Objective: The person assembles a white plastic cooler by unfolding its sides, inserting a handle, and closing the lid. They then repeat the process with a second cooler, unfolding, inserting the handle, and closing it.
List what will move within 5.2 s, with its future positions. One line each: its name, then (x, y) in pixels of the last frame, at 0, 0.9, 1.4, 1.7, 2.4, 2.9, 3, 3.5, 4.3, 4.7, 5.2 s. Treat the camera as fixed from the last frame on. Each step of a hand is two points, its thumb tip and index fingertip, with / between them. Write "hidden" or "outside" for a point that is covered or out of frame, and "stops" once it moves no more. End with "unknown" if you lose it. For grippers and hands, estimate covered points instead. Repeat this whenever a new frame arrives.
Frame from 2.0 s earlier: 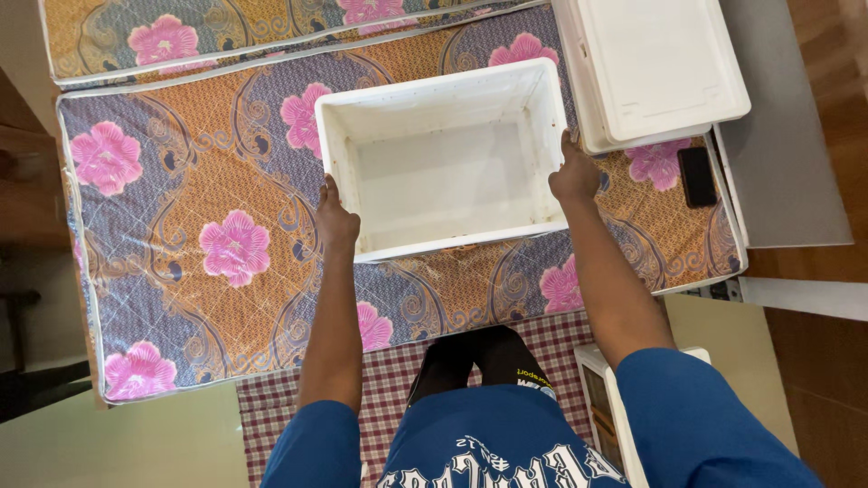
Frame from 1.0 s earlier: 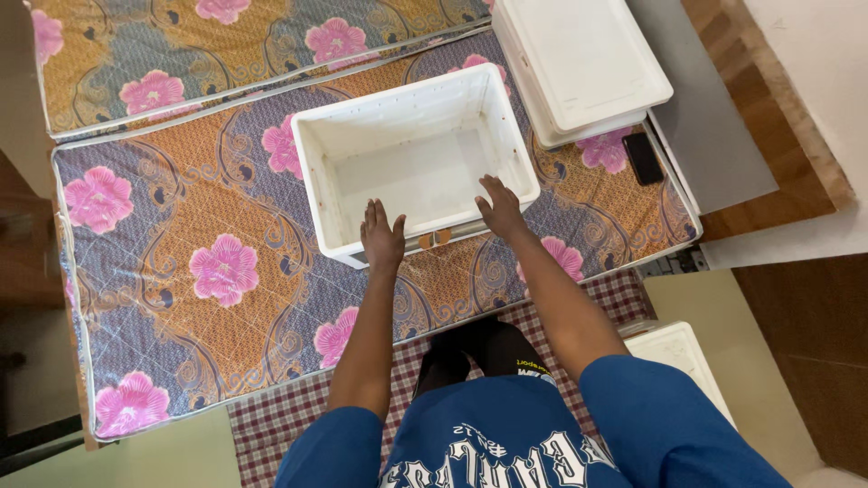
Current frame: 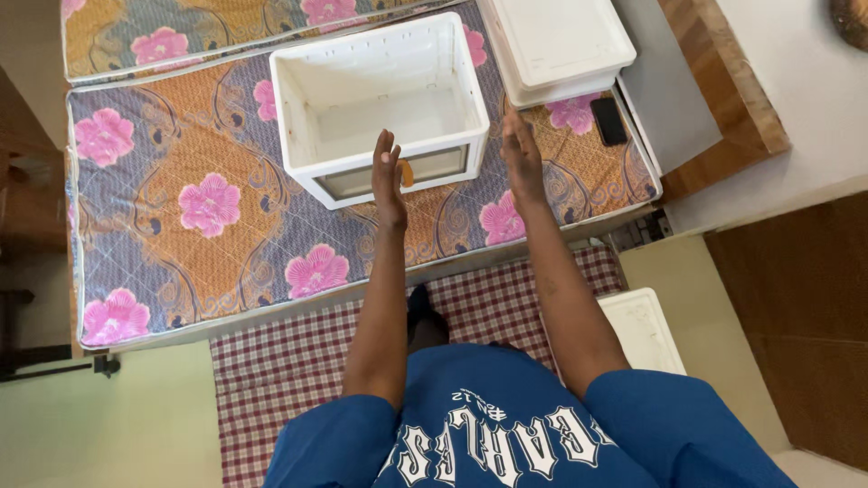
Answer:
white rectangular plastic lid: (559, 30) (559, 30) (559, 30) (559, 30) (559, 30) (559, 30) (559, 30) (559, 30) (559, 30) (559, 30) outside
left hand: (387, 156)/(382, 132) (406, 129)/(421, 99) (403, 125)/(428, 98) (413, 120)/(440, 93) (481, 117)/(497, 93) (511, 105)/(517, 82) (515, 96)/(520, 75) (530, 67)/(532, 54) (539, 57)/(535, 46) (535, 64)/(527, 61) (529, 71)/(524, 71)
right hand: (511, 128)/(512, 109) (598, 116)/(578, 92) (625, 152)/(603, 124) (649, 170)/(623, 142) (723, 188)/(678, 159) (734, 142)/(690, 121) (733, 133)/(690, 114) (709, 87)/(671, 85) (654, 63)/(624, 72) (605, 84)/(583, 101) (558, 90)/(557, 99)

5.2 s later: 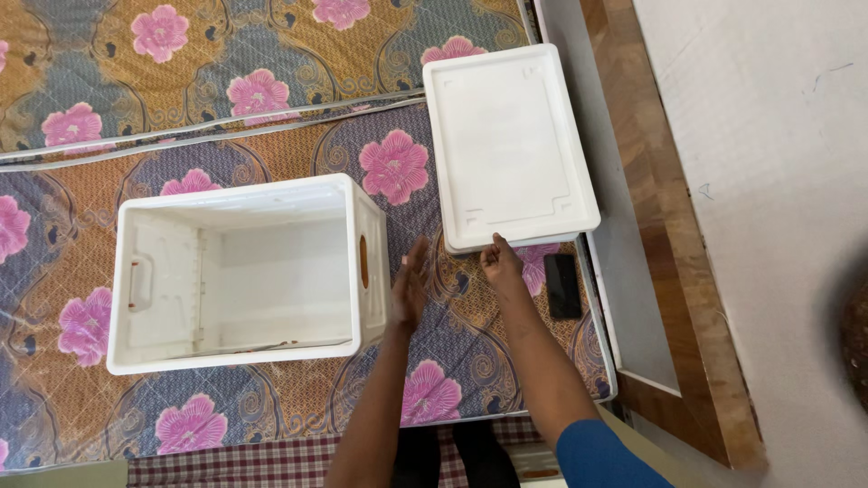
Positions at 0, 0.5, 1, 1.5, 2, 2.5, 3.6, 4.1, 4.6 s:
white rectangular plastic lid: (510, 146) (511, 147) (520, 149) (487, 155) (298, 206) (164, 246) (133, 290) (160, 302) (199, 329)
left hand: (406, 260)/(419, 237) (404, 263)/(419, 240) (400, 267)/(418, 245) (371, 282)/(394, 252) (249, 287)/(293, 251) (205, 322)/(207, 294) (129, 347)/(131, 333) (150, 367)/(150, 348) (194, 381)/(192, 365)
right hand: (495, 230)/(495, 238) (488, 234)/(491, 239) (508, 223)/(510, 225) (502, 233)/(503, 228) (441, 314)/(452, 269) (397, 351)/(397, 294) (367, 342)/(400, 289) (372, 337)/(387, 306) (377, 356)/(389, 330)

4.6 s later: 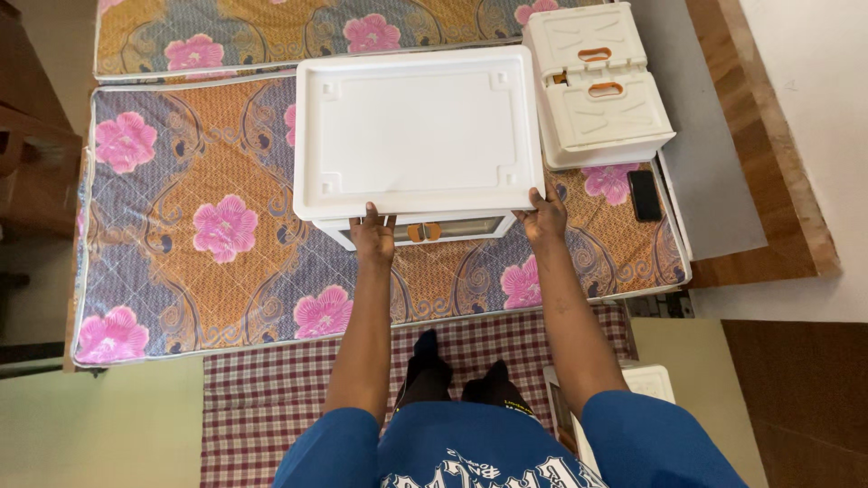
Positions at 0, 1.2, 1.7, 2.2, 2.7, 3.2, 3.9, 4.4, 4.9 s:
white rectangular plastic lid: (416, 133) (428, 135) (431, 136) (434, 143) (437, 142) (430, 131) (429, 156) (425, 154) (424, 143)
left hand: (369, 203)/(357, 196) (383, 197)/(390, 209) (394, 205)/(395, 212) (401, 215)/(402, 220) (412, 212)/(415, 218) (466, 209)/(470, 197) (472, 245)/(475, 221) (492, 254)/(494, 218) (515, 233)/(508, 197)
right hand: (533, 187)/(537, 171) (536, 181)/(546, 174) (534, 195)/(545, 179) (536, 203)/(550, 184) (528, 208)/(552, 191) (503, 202)/(502, 193) (510, 238)/(504, 217) (502, 234)/(497, 215) (512, 180)/(522, 158)

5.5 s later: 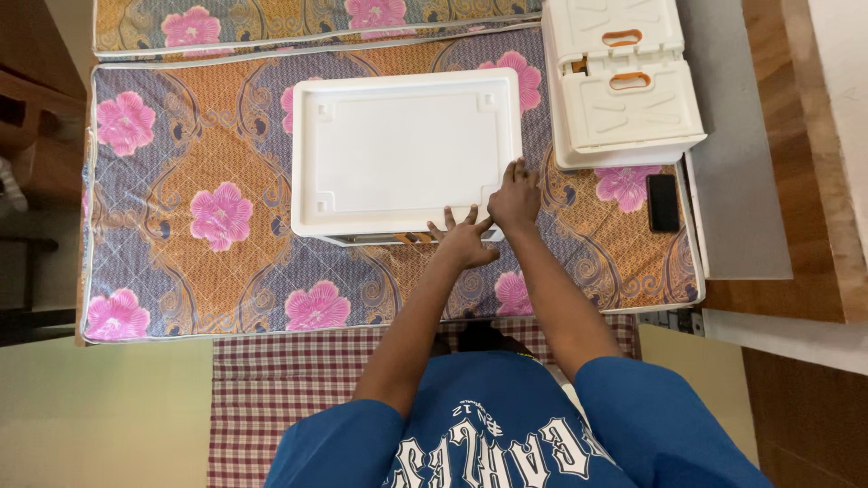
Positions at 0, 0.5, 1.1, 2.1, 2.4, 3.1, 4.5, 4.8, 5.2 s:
white rectangular plastic lid: (407, 153) (410, 146) (415, 162) (425, 185) (429, 188) (433, 179) (443, 219) (430, 205) (379, 204)
left hand: (495, 260)/(496, 218) (482, 237)/(480, 212) (369, 270)/(372, 227) (336, 255)/(326, 221) (328, 242)/(323, 208) (337, 202)/(319, 172) (375, 171)/(357, 136) (399, 166)/(395, 126) (445, 167)/(446, 118)
right hand: (502, 193)/(517, 162) (501, 197)/(521, 160) (396, 232)/(396, 211) (350, 245)/(346, 221) (370, 243)/(370, 205) (364, 212)/(371, 163) (387, 200)/(395, 137) (405, 182)/(418, 123) (449, 171)/(479, 123)

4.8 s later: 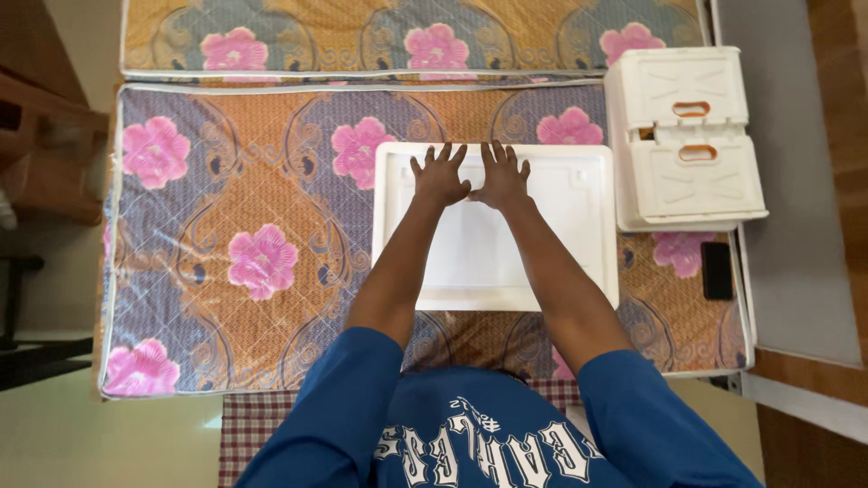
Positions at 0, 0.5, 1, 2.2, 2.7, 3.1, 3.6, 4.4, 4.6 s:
white rectangular plastic lid: (495, 226) (439, 223) (441, 227) (445, 208) (438, 221) (435, 239) (424, 236) (430, 238) (430, 242)
left hand: (467, 186)/(463, 145) (513, 189)/(516, 139) (515, 193)/(512, 147) (326, 248)/(322, 233) (323, 256)/(315, 240) (310, 280)/(300, 273) (303, 284)/(296, 281) (320, 290)/(310, 282) (320, 292)/(312, 280)
right hand: (469, 201)/(486, 142) (510, 191)/(544, 145) (517, 193)/(551, 156) (555, 240)/(559, 217) (555, 260)/(567, 237) (543, 278)/(559, 257) (531, 274)/(547, 253) (536, 277)/(537, 273) (537, 283)/(542, 274)

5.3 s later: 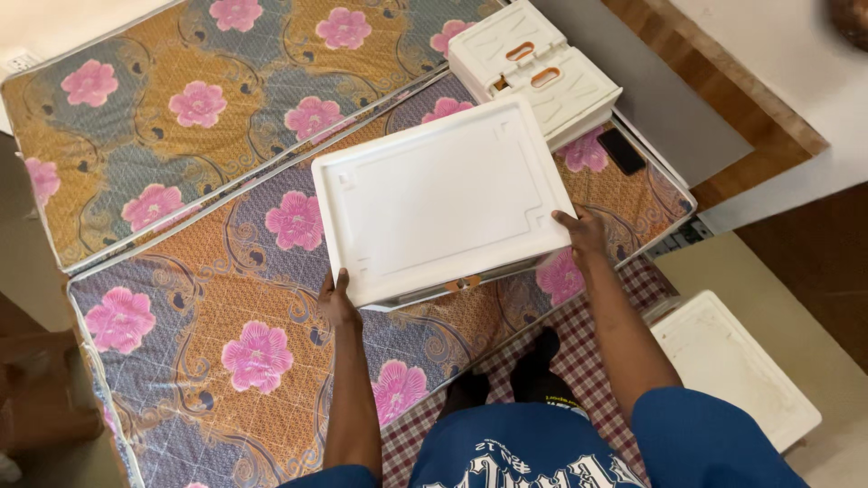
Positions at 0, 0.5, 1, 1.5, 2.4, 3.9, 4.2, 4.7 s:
white plastic storage box with orange handles: (454, 285) (536, 312) (653, 377) (774, 447) (763, 438) (728, 424) (747, 440) (747, 440)
white rectangular plastic lid: (442, 202) (566, 224) (754, 309) outside outside (810, 414) (851, 427) (851, 427)
left hand: (344, 268)/(337, 259) (398, 243)/(396, 231) (508, 254)/(505, 242) (630, 285)/(630, 276) (671, 326)/(669, 317) (665, 335)/(661, 328) (694, 337)/(679, 326) (774, 337)/(773, 323)
right hand: (554, 212)/(558, 199) (661, 259)/(672, 239) (797, 365)/(815, 345) outside outside outside outside outside

